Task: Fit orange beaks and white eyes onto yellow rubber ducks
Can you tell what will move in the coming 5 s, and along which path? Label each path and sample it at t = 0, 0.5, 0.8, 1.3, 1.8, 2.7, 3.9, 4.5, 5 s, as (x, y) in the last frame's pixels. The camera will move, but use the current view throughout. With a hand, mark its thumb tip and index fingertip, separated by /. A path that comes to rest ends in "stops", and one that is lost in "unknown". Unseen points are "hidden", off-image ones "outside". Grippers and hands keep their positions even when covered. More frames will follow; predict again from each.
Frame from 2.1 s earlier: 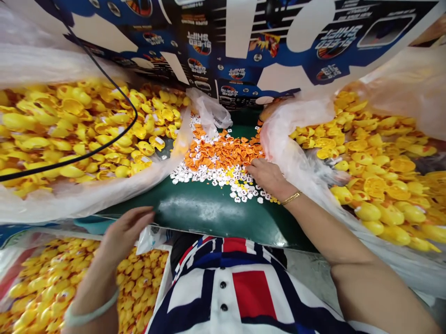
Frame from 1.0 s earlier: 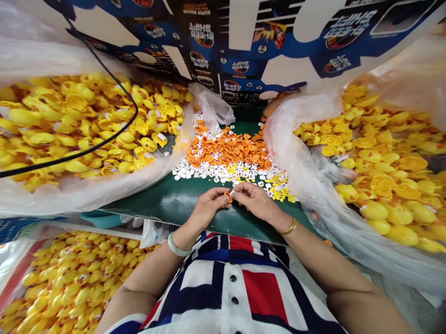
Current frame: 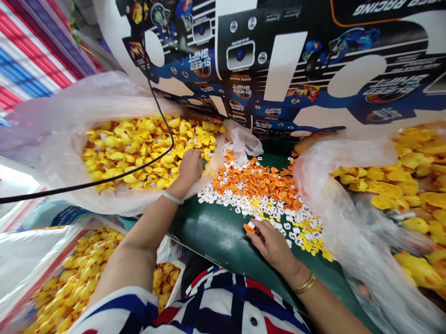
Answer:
orange duck beak: (248, 228) (247, 231) (246, 231) (247, 234) (247, 231) (266, 232) (262, 237) (257, 246) (258, 221)
white duck eye piece: (252, 225) (251, 226) (250, 227) (250, 229) (250, 225) (267, 227) (263, 232) hidden hidden
yellow duck half with white insert: hidden hidden hidden hidden (228, 199) (254, 231) (251, 240) (244, 252) (244, 228)
left hand: (201, 160)/(203, 156) (191, 162)/(193, 161) (198, 172)/(201, 175) (193, 167)/(195, 168) (225, 198)/(225, 192) (258, 232)/(261, 218) (256, 238)/(259, 226) (250, 239)/(260, 236) (246, 215)/(256, 210)
right hand: (250, 233)/(249, 222) (248, 235)/(247, 224) (247, 235)/(246, 224) (248, 237)/(247, 227) (250, 238)/(247, 220) (265, 235)/(267, 228) (262, 241)/(257, 225) (258, 252)/(251, 231) (268, 219)/(270, 223)

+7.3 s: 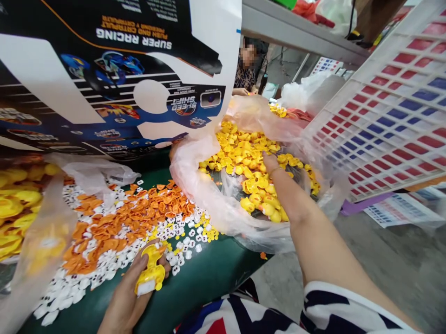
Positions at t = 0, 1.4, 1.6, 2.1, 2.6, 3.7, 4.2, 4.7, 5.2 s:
yellow duck half with white insert: (151, 269) (122, 311) (131, 308) (142, 309) (142, 309) (142, 314) (129, 313) (136, 307) (122, 331)
yellow duck half shell: hidden (173, 279) (175, 274) (140, 313) (140, 314) (147, 302) (133, 306) (141, 305) (128, 328)
left hand: (151, 255)/(156, 242) (107, 294)/(127, 276) (112, 287)/(135, 272) (119, 278)/(154, 269) (121, 278)/(151, 270) (158, 320)/(150, 273) (128, 320)/(118, 281) (136, 287)/(131, 281) (109, 291)/(128, 291)

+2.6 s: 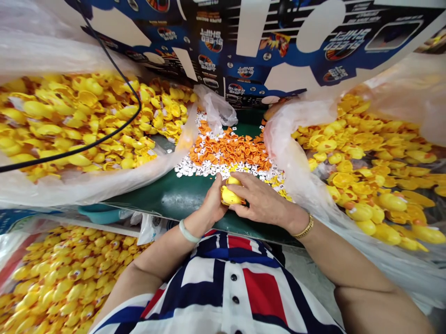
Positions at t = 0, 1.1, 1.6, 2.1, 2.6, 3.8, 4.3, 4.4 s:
yellow duck half with white insert: (225, 196) (229, 196) (226, 189) (225, 191) (217, 196) (219, 194) (211, 199) (199, 207)
yellow duck half shell: (232, 193) (233, 193) (229, 187) (227, 192) (220, 197) (222, 193) (214, 199) (203, 208)
left hand: (220, 172)/(237, 179) (237, 206)/(237, 180) (229, 190)/(224, 170) (232, 180)/(226, 177) (220, 171)/(224, 180) (209, 170)/(218, 178) (203, 173)/(212, 184) (193, 180)/(203, 190)
right hand: (236, 204)/(227, 193) (233, 202)/(230, 191) (225, 202)/(230, 181) (221, 201)/(230, 188) (215, 212)/(222, 191) (212, 208)/(223, 181) (209, 213)/(212, 195) (208, 217)/(205, 203)

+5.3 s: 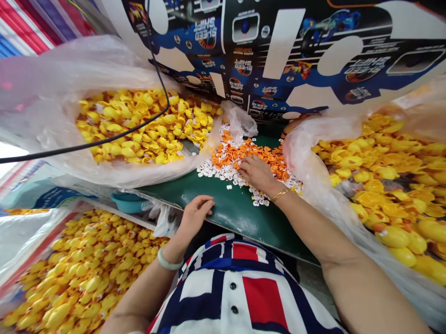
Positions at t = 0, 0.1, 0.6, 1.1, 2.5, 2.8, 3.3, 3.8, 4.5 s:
orange duck beak: hidden hidden (221, 193) (222, 183) (242, 181) (232, 189) (231, 191) (238, 180) (250, 184)
white duck eye piece: (229, 186) (229, 186) (230, 186) (233, 185) (244, 178) (234, 185) (233, 187) (240, 174) (251, 179)
yellow duck half with white insert: hidden hidden hidden hidden hidden hidden hidden (229, 184) (236, 190)
left hand: (213, 202)/(213, 200) (225, 199)/(224, 194) (220, 189)/(222, 187) (223, 182)/(222, 181) (239, 178)/(239, 179) (202, 142)/(206, 133) (193, 146)/(192, 142) (234, 177)/(230, 173) (237, 171)/(241, 178)
right hand: (239, 171)/(240, 172) (238, 180)/(239, 180) (231, 186)/(235, 189) (233, 185)/(231, 186) (243, 185)/(242, 175) (234, 191)/(232, 184) (232, 193)/(231, 186) (241, 181)/(238, 172) (252, 187)/(248, 179)

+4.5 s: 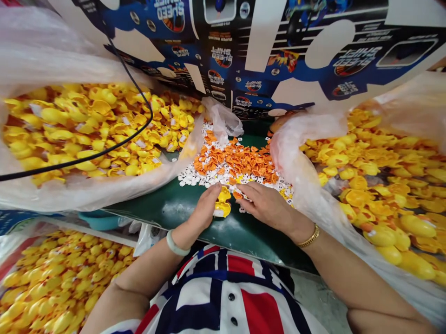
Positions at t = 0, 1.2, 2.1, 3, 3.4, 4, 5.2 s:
orange duck beak: (237, 196) (238, 212) (226, 193) hidden hidden hidden hidden
white duck eye piece: (238, 190) (238, 206) hidden hidden hidden hidden hidden
yellow duck half with white insert: (222, 203) (226, 218) (215, 201) (234, 191) (238, 190) (234, 193) (234, 187)
left hand: (222, 182)/(228, 188) (231, 204)/(235, 206) (217, 188)/(226, 181) (236, 177)/(235, 177) (238, 176)/(237, 178) (239, 179)/(239, 179) (237, 173)/(241, 172)
right hand: (240, 200)/(235, 189) (238, 217)/(233, 201) (251, 192)/(248, 193) (242, 205)/(238, 203) (247, 209)/(240, 203) (275, 203)/(271, 202) (306, 197)/(294, 191)

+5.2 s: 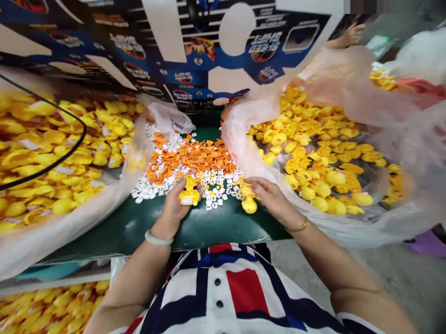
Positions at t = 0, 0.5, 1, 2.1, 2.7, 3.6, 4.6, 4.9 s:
yellow duck half with white insert: (189, 193) (179, 187) (187, 194) (201, 213) (202, 220) (198, 214) (188, 224) (187, 231)
yellow duck half shell: (248, 198) (232, 217) (234, 222) (205, 211) (205, 217) (198, 211) (192, 223) (190, 230)
left hand: (187, 179)/(194, 175) (175, 173)/(183, 168) (183, 178)/(191, 175) (186, 188)/(209, 193) (200, 195)/(211, 196) (203, 223)/(195, 201) (183, 200)/(190, 202) (189, 205)/(191, 204)
right hand: (253, 185)/(245, 180) (239, 216)/(238, 207) (232, 234)/(235, 214) (210, 219)/(197, 213) (207, 225)/(193, 210) (198, 227)/(199, 200) (198, 230)/(192, 215) (196, 235)/(191, 226)

